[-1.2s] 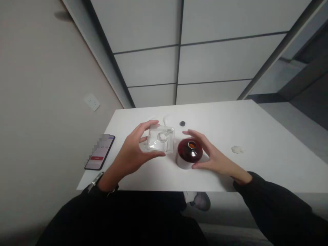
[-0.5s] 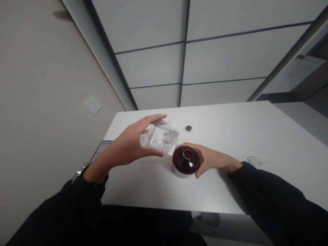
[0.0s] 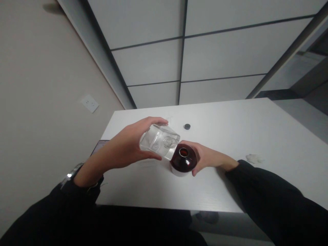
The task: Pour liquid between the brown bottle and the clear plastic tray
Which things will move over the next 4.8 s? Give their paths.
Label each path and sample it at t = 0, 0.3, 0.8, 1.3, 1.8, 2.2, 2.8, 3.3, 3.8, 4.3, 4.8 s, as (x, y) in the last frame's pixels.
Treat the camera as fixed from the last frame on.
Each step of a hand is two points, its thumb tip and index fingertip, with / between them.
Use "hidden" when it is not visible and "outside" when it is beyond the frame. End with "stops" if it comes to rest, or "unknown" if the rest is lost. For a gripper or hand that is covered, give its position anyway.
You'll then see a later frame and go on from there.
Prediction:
clear square plastic container: (160, 141) (162, 144) (163, 145) (163, 144) (162, 142) (162, 142) (163, 141) (164, 140) (164, 141) (166, 142) (167, 142)
left hand: (164, 157)/(167, 125) (163, 159)/(170, 127) (162, 159)/(172, 126) (161, 154)/(174, 127) (159, 154)/(174, 126) (158, 153)/(174, 125) (157, 153)/(174, 127) (155, 153)/(175, 127) (154, 151)/(177, 125) (153, 151)/(178, 127) (155, 149)/(180, 127)

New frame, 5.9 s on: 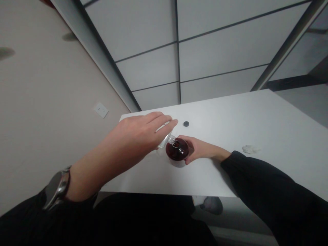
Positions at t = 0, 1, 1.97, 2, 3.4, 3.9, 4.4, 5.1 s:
brown bottle: (177, 152) (177, 152) (176, 151) (176, 151) (186, 154) (186, 154) (178, 151) (185, 153)
clear square plastic container: (164, 137) (165, 134) hidden hidden (168, 125) (169, 125) (163, 136) (161, 138)
left hand: (156, 134)/(173, 125) (157, 135)/(177, 125) (164, 132)/(179, 127) (164, 132)/(179, 127) (187, 144)/(187, 140) (186, 141)/(188, 138) (157, 146)/(171, 120) (165, 146)/(158, 129)
right hand: (185, 168)/(170, 145) (184, 168)/(171, 146) (182, 167)/(169, 144) (183, 167)/(169, 144) (182, 167)/(171, 145) (182, 167)/(169, 144) (184, 168)/(171, 146) (193, 170)/(174, 147)

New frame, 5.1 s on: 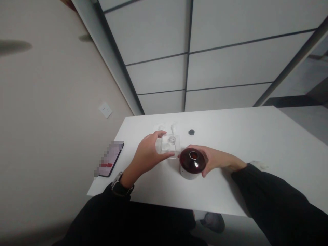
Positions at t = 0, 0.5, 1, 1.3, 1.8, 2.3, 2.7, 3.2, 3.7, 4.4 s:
brown bottle: (192, 163) (196, 162) (196, 163) (202, 166) (230, 184) (218, 181) (218, 179) (220, 178) (223, 176) (223, 176)
clear square plastic container: (169, 144) (170, 154) (168, 157) stops
clear square plastic container: hidden hidden (149, 167) (168, 188) (189, 184) (191, 182) stops
left hand: (171, 153)/(166, 135) (170, 163)/(168, 145) (151, 179)/(154, 157) (165, 205)/(169, 173) (188, 198)/(182, 172) (191, 198)/(184, 174) (192, 198)/(185, 175) (192, 198)/(185, 173) stops
right hand: (201, 182)/(181, 155) (205, 181)/(185, 155) (205, 183)/(185, 152) (195, 183)/(194, 153) (218, 196)/(224, 166) (214, 187)/(211, 163) (220, 181)/(210, 162) (223, 179)/(209, 163) (225, 178)/(211, 161) (228, 177)/(211, 161)

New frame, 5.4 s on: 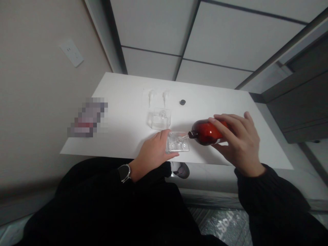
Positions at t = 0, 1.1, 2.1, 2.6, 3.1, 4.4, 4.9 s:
brown bottle: (212, 132) (216, 129) (222, 127) (223, 126) (214, 131) stops
clear square plastic container: (178, 141) (178, 142) (177, 142) (177, 141) (178, 141) (141, 119) (148, 117)
left hand: (175, 154)/(171, 135) (175, 154)/(171, 135) (175, 154)/(171, 136) (175, 153)/(171, 136) (174, 153)/(170, 135) (139, 130)/(140, 107) (154, 128)/(158, 101)
right hand: (211, 133)/(209, 117) (216, 131)/(213, 114) (221, 128)/(218, 111) (222, 127)/(218, 112) (210, 134)/(211, 116) (201, 134)/(214, 124) (200, 134)/(213, 122)

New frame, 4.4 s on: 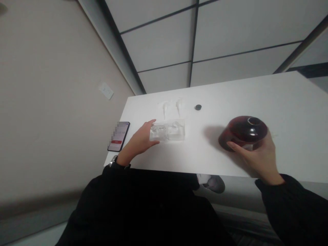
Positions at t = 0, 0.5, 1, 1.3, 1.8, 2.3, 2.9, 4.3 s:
brown bottle: (243, 135) (242, 133) (233, 136) (232, 138) (236, 137) (237, 135) (241, 132) (248, 128)
clear square plastic container: (176, 130) (178, 129) (200, 148) stops
clear square plastic container: (159, 131) (164, 129) (183, 149) (185, 150) stops
left hand: (159, 141)/(157, 121) (171, 139)/(171, 113) (190, 159)/(189, 130) (193, 161)/(192, 132) stops
right hand: (225, 141)/(242, 126) (224, 141)/(241, 125) (224, 144)/(234, 122) (233, 140)/(227, 122) (238, 139)/(223, 125) (237, 138)/(222, 124) (240, 135)/(225, 122) (242, 132)/(228, 122)

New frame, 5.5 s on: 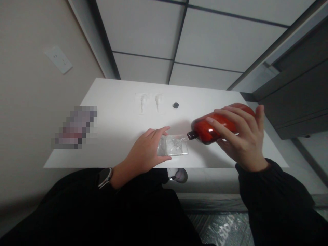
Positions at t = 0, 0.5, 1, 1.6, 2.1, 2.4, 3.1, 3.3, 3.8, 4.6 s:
brown bottle: (221, 124) (223, 123) (225, 121) (226, 121) (227, 120) (227, 120) (214, 124) (211, 125) (209, 125) (205, 126)
left hand: (168, 156)/(171, 129) (168, 156)/(170, 129) (167, 156)/(170, 129) (167, 156)/(169, 129) (168, 156)/(169, 129) (168, 157)/(170, 129) (169, 156)/(170, 128) (169, 157)/(171, 128) (154, 159)/(146, 106) (162, 165)/(165, 123)
right hand: (216, 128)/(204, 120) (216, 127)/(205, 119) (218, 127)/(204, 120) (215, 124)/(206, 118) (217, 126)/(206, 119) (218, 126)/(202, 120) (207, 131)/(192, 125) (205, 132)/(189, 126) (205, 131)/(184, 127) (211, 130)/(183, 127)

